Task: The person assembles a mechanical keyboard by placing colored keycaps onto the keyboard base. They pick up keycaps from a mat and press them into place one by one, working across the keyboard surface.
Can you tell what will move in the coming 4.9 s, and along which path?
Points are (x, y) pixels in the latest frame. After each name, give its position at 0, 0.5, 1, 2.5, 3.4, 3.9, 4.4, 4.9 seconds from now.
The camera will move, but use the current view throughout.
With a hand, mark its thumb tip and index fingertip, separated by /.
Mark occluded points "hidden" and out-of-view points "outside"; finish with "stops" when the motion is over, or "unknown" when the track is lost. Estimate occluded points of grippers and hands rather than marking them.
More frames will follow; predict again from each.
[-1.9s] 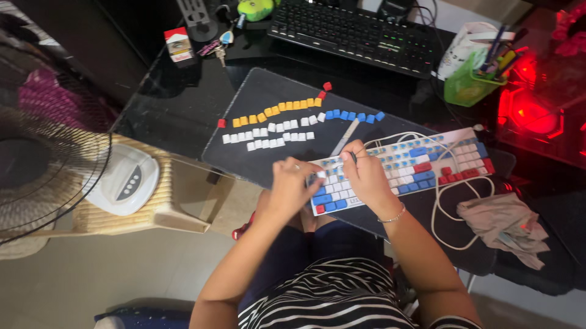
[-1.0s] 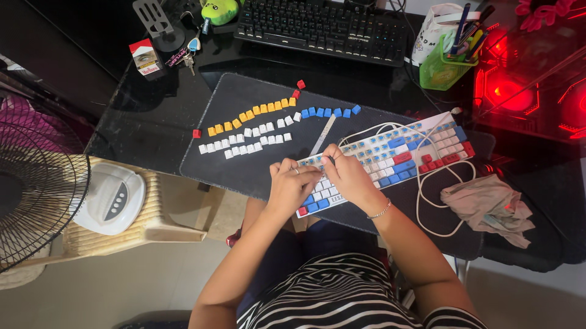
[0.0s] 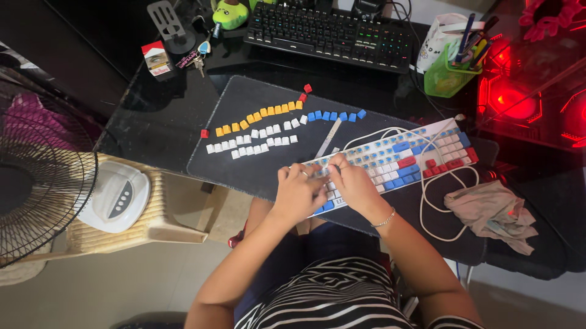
black keycap puller: (337, 168) (319, 161) (323, 159) (343, 172) (330, 159) (367, 160) (361, 164) (352, 164)
white keycap: (242, 152) (242, 152) (242, 152) (242, 152) (241, 151) (332, 174) (340, 177) hidden
left hand: (322, 190)/(324, 183) (237, 161)/(234, 150) (237, 160)/(232, 154) (328, 194)/(331, 182) (243, 155)/(240, 148) (336, 180)/(334, 171) (341, 180)/(339, 175) (334, 186)/(338, 177)
right hand: (329, 167)/(333, 165) (310, 159)/(311, 160) (316, 158)/(318, 159) (335, 169)/(337, 168) (321, 158)/(324, 160) (358, 157)/(359, 159) (352, 162)/(354, 162) (344, 162)/(346, 161)

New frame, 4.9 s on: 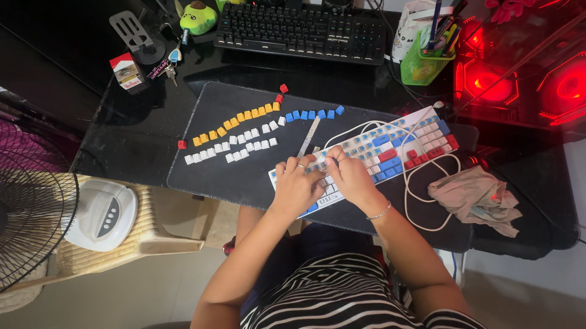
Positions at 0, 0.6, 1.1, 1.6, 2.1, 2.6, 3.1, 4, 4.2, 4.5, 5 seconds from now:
black keycap puller: (335, 162) (315, 153) (321, 152) (357, 154) (344, 158) (342, 165) (343, 153) (358, 144) (371, 143) (364, 147) (353, 150)
white keycap: (230, 158) (234, 155) (237, 153) (331, 169) (332, 169) hidden hidden hidden hidden hidden hidden
white keycap: (237, 156) (237, 156) (237, 156) (237, 156) (237, 156) (237, 156) (237, 156) (295, 155) (334, 163) (341, 167) hidden
left hand: (319, 184)/(322, 176) (254, 162)/(254, 151) (240, 158)/(234, 151) (328, 173)/(332, 167) (330, 173)/(329, 172) (329, 190)/(333, 171) (294, 172)/(297, 158) (296, 162)/(294, 152) (333, 171)/(337, 159) (340, 171)/(340, 165) (338, 172)/(338, 167)
right hand: (326, 160)/(329, 159) (307, 153)/(309, 153) (313, 151)/(316, 152) (349, 151)/(350, 154) (335, 156)/(338, 153) (335, 163)/(339, 160) (333, 152)/(335, 152) (348, 142)/(349, 147) (361, 142)/(361, 146) (355, 145)/(356, 148) (345, 149)/(348, 150)

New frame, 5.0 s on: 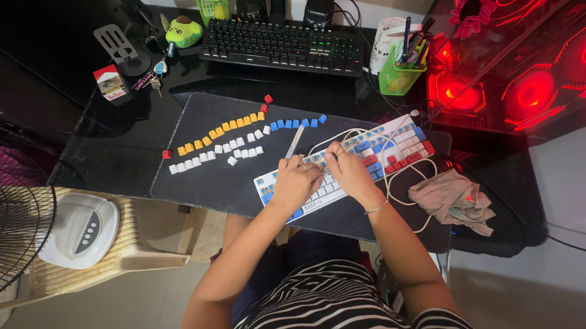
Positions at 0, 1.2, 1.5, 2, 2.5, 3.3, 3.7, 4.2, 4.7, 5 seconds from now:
black keycap puller: (334, 156) (344, 153) (346, 151) (346, 152) (345, 153) (343, 154) (343, 155) (347, 152) (344, 154) (339, 156)
right hand: (327, 155)/(330, 156) (336, 152)/(336, 155) (337, 150)/(337, 153) (338, 151)/(338, 154) (336, 152)/(338, 155) (335, 152)/(337, 154) (334, 153)/(337, 155) (339, 152)/(340, 153) (335, 153)/(337, 155) (330, 155)/(333, 156)

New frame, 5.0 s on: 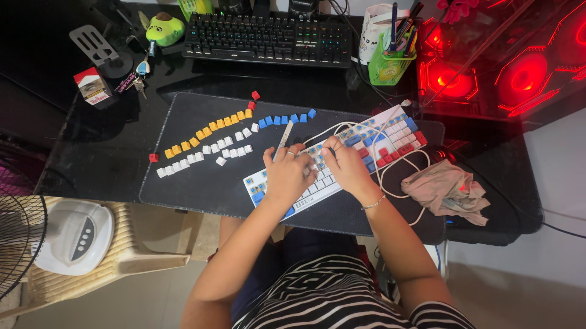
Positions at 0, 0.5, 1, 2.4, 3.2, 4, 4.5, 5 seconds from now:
black keycap puller: (331, 152) (323, 153) (326, 165) (346, 144) (336, 148) (330, 142) (328, 146) (328, 154)
white keycap: (221, 161) (221, 161) (221, 161) (313, 162) (318, 163) hidden hidden hidden
left hand: (313, 173)/(309, 162) (306, 180)/(313, 170) (310, 181)/(314, 169) (317, 168)/(315, 160) (319, 168)/(316, 162) (314, 178)/(319, 169) stops
right hand: (322, 151)/(325, 152) (314, 152)/(319, 151) (318, 163)/(321, 159) (338, 142)/(338, 146) (329, 148)/(332, 146) (321, 142)/(324, 144) (320, 147)/(324, 147) (321, 155)/(325, 152)

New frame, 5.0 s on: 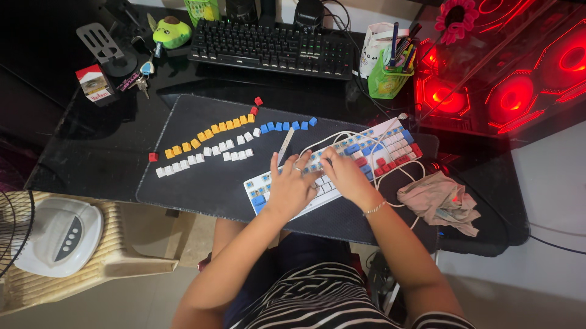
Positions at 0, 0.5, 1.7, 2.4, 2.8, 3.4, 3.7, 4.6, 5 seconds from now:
black keycap puller: (329, 162) (346, 151) (302, 149) (358, 150) (354, 150) (341, 147) (334, 147) (340, 159) (355, 145)
white keycap: (226, 156) (226, 156) (230, 154) (330, 168) (331, 169) hidden hidden hidden hidden
left hand: (313, 188)/(320, 173) (316, 190)/(323, 174) (234, 155)/(230, 149) (330, 170)/(327, 165) (329, 174)/(327, 173) (325, 178)/(330, 169) (324, 180)/(327, 171) (328, 176)/(329, 166) (299, 169)/(304, 158)
right hand: (321, 162)/(326, 160) (337, 149)/(339, 151) (293, 151)/(294, 154) (350, 147)/(349, 151) (346, 148)/(346, 150) (332, 147)/(336, 148) (327, 148)/(331, 148) (332, 159)/(335, 155) (347, 143)/(347, 148)

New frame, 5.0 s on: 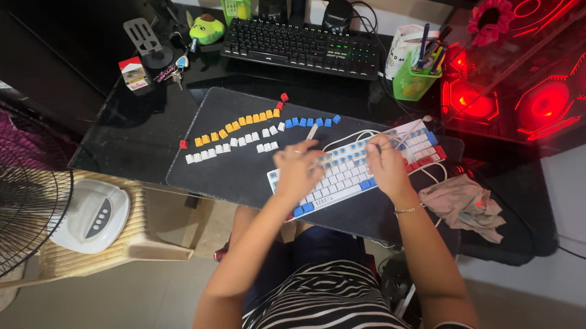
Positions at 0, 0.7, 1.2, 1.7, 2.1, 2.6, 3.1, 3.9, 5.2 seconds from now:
black keycap puller: (377, 148) (336, 145) (379, 142) (377, 149) (377, 148) (381, 145) (379, 146) (372, 151) (378, 144)
white keycap: (260, 148) (261, 149) (351, 166) (358, 165) (361, 163) (360, 162) hidden hidden hidden
white keycap: (267, 147) (267, 147) (267, 147) (267, 147) (267, 147) (267, 147) (267, 147) (267, 147) (294, 143)
left hand: (319, 168)/(324, 157) (263, 152)/(261, 145) (349, 174)/(349, 164) (356, 171)/(353, 163) (359, 170)/(354, 160) (359, 168)/(353, 161) (361, 166)/(357, 162) (351, 179)/(362, 167) (292, 148)/(289, 142)
right hand: (369, 146)/(369, 151) (326, 145)/(328, 148) (370, 139)/(370, 144) (369, 146)/(370, 147) (368, 146)/(370, 146) (373, 143)/(374, 145) (372, 145)/(374, 145) (364, 150)/(367, 149) (371, 141)/(371, 143)

